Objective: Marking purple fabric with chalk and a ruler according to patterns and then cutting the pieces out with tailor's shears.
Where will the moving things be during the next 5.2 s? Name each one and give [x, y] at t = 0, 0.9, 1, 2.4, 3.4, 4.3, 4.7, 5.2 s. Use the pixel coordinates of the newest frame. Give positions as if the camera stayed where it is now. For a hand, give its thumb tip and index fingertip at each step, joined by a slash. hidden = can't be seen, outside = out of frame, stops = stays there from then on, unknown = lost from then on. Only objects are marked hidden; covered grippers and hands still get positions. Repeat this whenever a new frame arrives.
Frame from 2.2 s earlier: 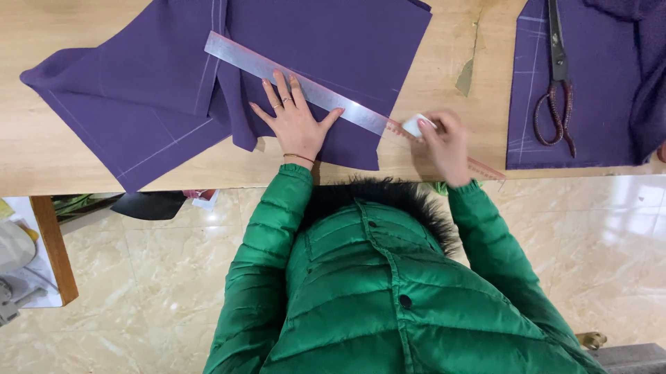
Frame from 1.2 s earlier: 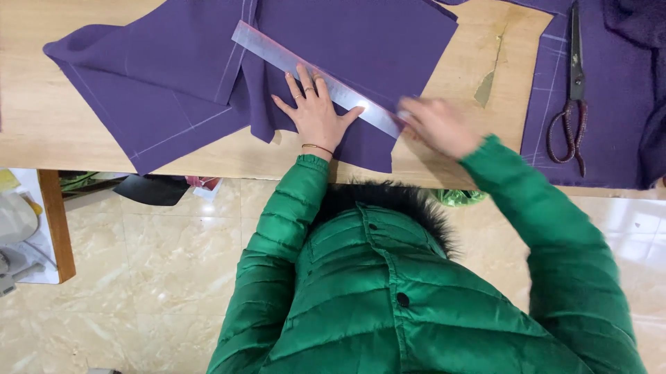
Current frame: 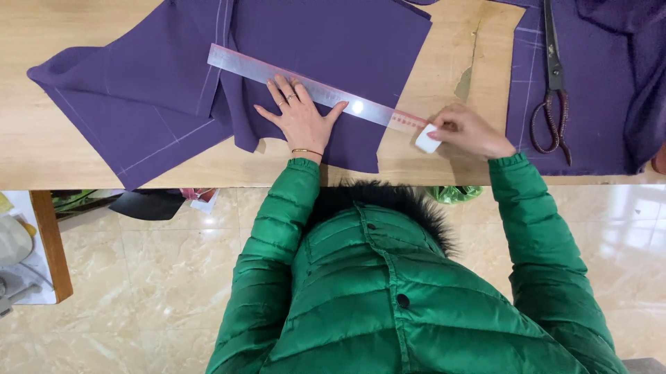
clear ruler with red edge: [364, 108] [364, 105] [365, 104] [366, 104] [363, 104] [367, 102] [372, 105] outside
white tailor's chalk: [428, 139] [430, 121] [430, 120] [429, 117] [354, 83] [450, 100] [431, 127] [569, 54]
left hand: [346, 104]/[293, 79] [345, 103]/[292, 82] [345, 103]/[292, 82] [347, 104]/[292, 86] [347, 100]/[293, 85] [346, 106]/[296, 87] [348, 102]/[294, 82] [361, 169]/[361, 157]
right hand: [427, 136]/[430, 131] [432, 117]/[439, 115] [432, 116]/[439, 114] [431, 115]/[438, 113] [346, 77]/[350, 76] [447, 106]/[452, 98] [435, 123]/[437, 119] [584, 53]/[582, 61]

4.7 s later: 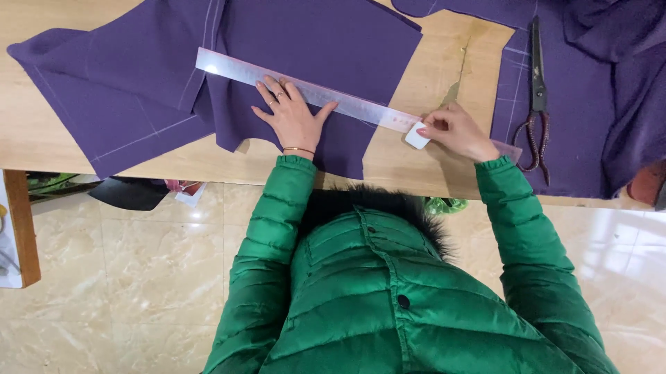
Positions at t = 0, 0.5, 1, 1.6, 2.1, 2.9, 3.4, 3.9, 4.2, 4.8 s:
clear ruler with red edge: [359, 108] [550, 12] [547, 45] [505, 52] stops
white tailor's chalk: [417, 136] [554, 77] [545, 88] [524, 100] stops
cut purple trouser panel: [245, 85] [245, 85] [245, 85] [209, 67] [195, 69] [192, 60] [202, 69] [201, 80] [223, 94] [151, 74]
left hand: [336, 104]/[282, 79] [343, 171]/[345, 160] [317, 154]/[312, 143] [100, 114]/[71, 115] outside outside outside outside outside outside
right hand: [420, 132]/[422, 128] [567, 76]/[565, 84] [514, 77]/[536, 63] [377, 39]/[389, 30] [513, 31]/[531, 20] [461, 116]/[447, 90] [447, 84]/[457, 86] [467, 126]/[476, 125] [467, 135]/[488, 144] [503, 109]/[505, 105]

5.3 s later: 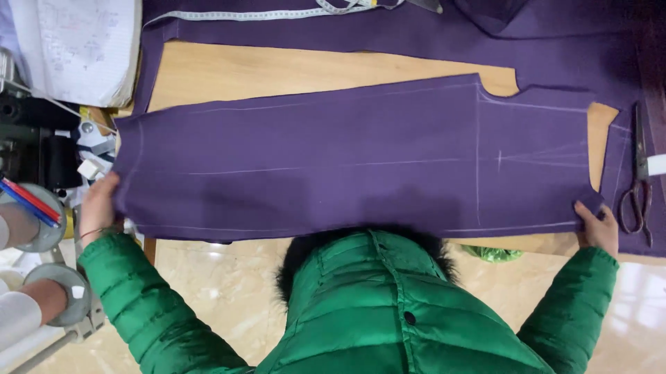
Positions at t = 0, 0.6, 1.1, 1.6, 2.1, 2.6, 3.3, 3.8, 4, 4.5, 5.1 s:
clear ruler with red edge: [656, 114] [656, 114] [656, 114] [656, 114] [656, 114] [656, 114] [656, 114] [653, 106] [644, 60] outside outside
white tailor's chalk: [657, 164] [657, 164] [657, 164] [657, 164] [657, 164] [657, 164] [657, 164] [644, 147] [657, 142] outside outside
cut purple trouser panel: [359, 161] [428, 147] [429, 147] [381, 145] [422, 130] [502, 29] hidden hidden hidden hidden outside
left hand: [106, 172]/[113, 168] [470, 151]/[462, 141] [332, 176]/[323, 151] [312, 157]/[300, 147] [452, 195]/[457, 176] [330, 159]/[313, 136] [324, 159]/[307, 133] [361, 154]/[339, 129] [377, 161]/[358, 137] [389, 165]/[368, 143] [391, 163]/[370, 146]
right hand: [574, 195]/[585, 193] [564, 181]/[572, 177] [554, 157]/[562, 149] [456, 137]/[474, 121] [443, 141]/[448, 135] outside [611, 102]/[637, 92] [631, 152]/[658, 149] [653, 145]/[661, 151] outside outside

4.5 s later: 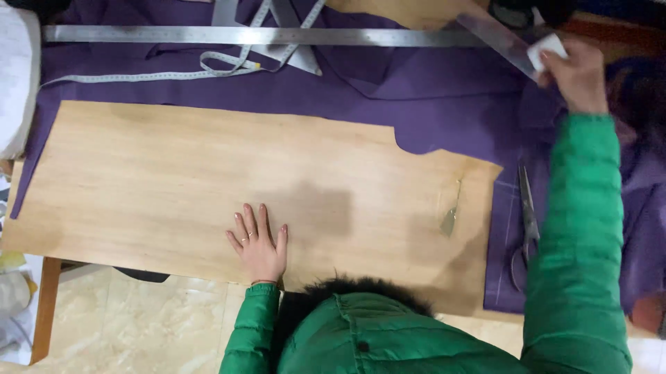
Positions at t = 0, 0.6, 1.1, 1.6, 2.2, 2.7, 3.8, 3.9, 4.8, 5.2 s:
clear ruler with red edge: [499, 42] outside stops
white tailor's chalk: [546, 51] [395, 50] [246, 242] outside outside [11, 152] hidden hidden hidden hidden
large purple fabric: [447, 99] [447, 99] [447, 99] [447, 99] [447, 99] [447, 99] [447, 99] [447, 99] [415, 168] [382, 169]
tailor's shears: [530, 231] [530, 231] [530, 231] hidden hidden hidden [541, 233] [543, 225] [407, 42] [377, 44]
left hand: [284, 229]/[263, 208] [289, 227]/[267, 209] [258, 228]/[257, 223] outside outside [19, 151]/[3, 149] [249, 137]/[237, 115] [282, 123]/[273, 101] [331, 248]/[329, 240] [203, 252]/[190, 245]
right hand: [536, 45]/[538, 54] [399, 71]/[400, 76] [268, 232]/[267, 226] [227, 225]/[224, 220] [215, 218]/[213, 215] [215, 222]/[213, 218] [527, 236]/[552, 235] [535, 228]/[550, 233] [402, 48]/[403, 37] [372, 54]/[372, 38]

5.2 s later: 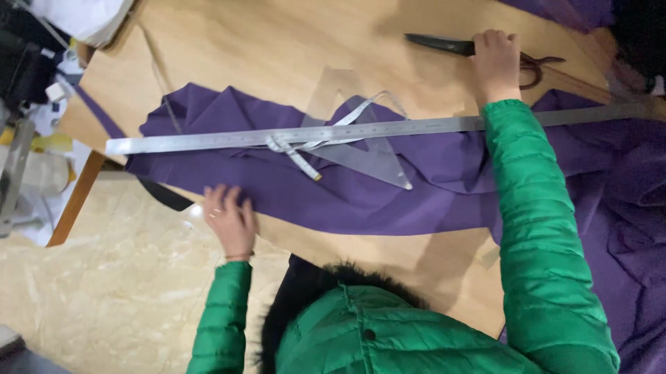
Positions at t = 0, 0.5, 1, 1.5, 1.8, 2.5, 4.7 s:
large purple fabric: [447, 182] [447, 182] [447, 182] [447, 182] [447, 182] [434, 169] [419, 135]
long steel ruler: [385, 129] [372, 123] [404, 20] outside outside stops
white measuring tape: [286, 145] [285, 131] [359, 49] [404, 14] [376, 2] stops
clear triangular set square: [354, 145] [365, 118] [438, 9] outside hidden hidden hidden
left hand: [238, 196]/[229, 185] [177, 146]/[144, 113] [166, 122]/[146, 94] [167, 118]/[155, 98] [162, 100]/[147, 82] [184, 161]/[178, 180] [98, 47]/[113, 27]
right hand: [467, 57]/[474, 41] [340, 146]/[324, 110] [448, 12]/outside [439, 15]/outside [420, 61]/[452, 34] [574, 233]/[563, 225] [636, 362]/[651, 349]

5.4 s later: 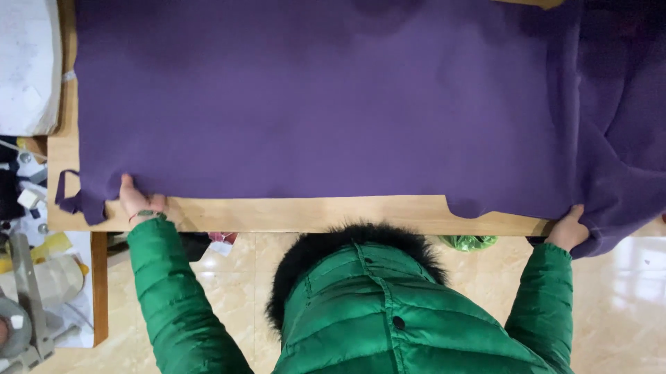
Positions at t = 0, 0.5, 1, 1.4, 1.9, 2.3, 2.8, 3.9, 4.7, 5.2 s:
large purple fabric: [364, 104] [413, 101] [437, 90] [421, 96] [390, 97] [350, 97] [355, 96] [327, 68] [317, 62] [316, 61]
tailor's shears: outside outside outside outside outside outside outside hidden [127, 201] [140, 195]
left hand: [121, 177]/[133, 168] [167, 168]/[130, 188] [465, 142]/[453, 108] [479, 152]/[469, 120] [276, 151]/[241, 142] [124, 187]/[84, 187] [103, 208]/[91, 195] [113, 194]/[118, 196] [106, 206]/[109, 205] [107, 206]/[107, 204]
right hand: [579, 200]/[577, 221] [621, 107]/[631, 102] [604, 29]/[635, 18] [635, 50]/outside [621, 56]/[658, 41] [465, 43]/[484, 15] outside unknown

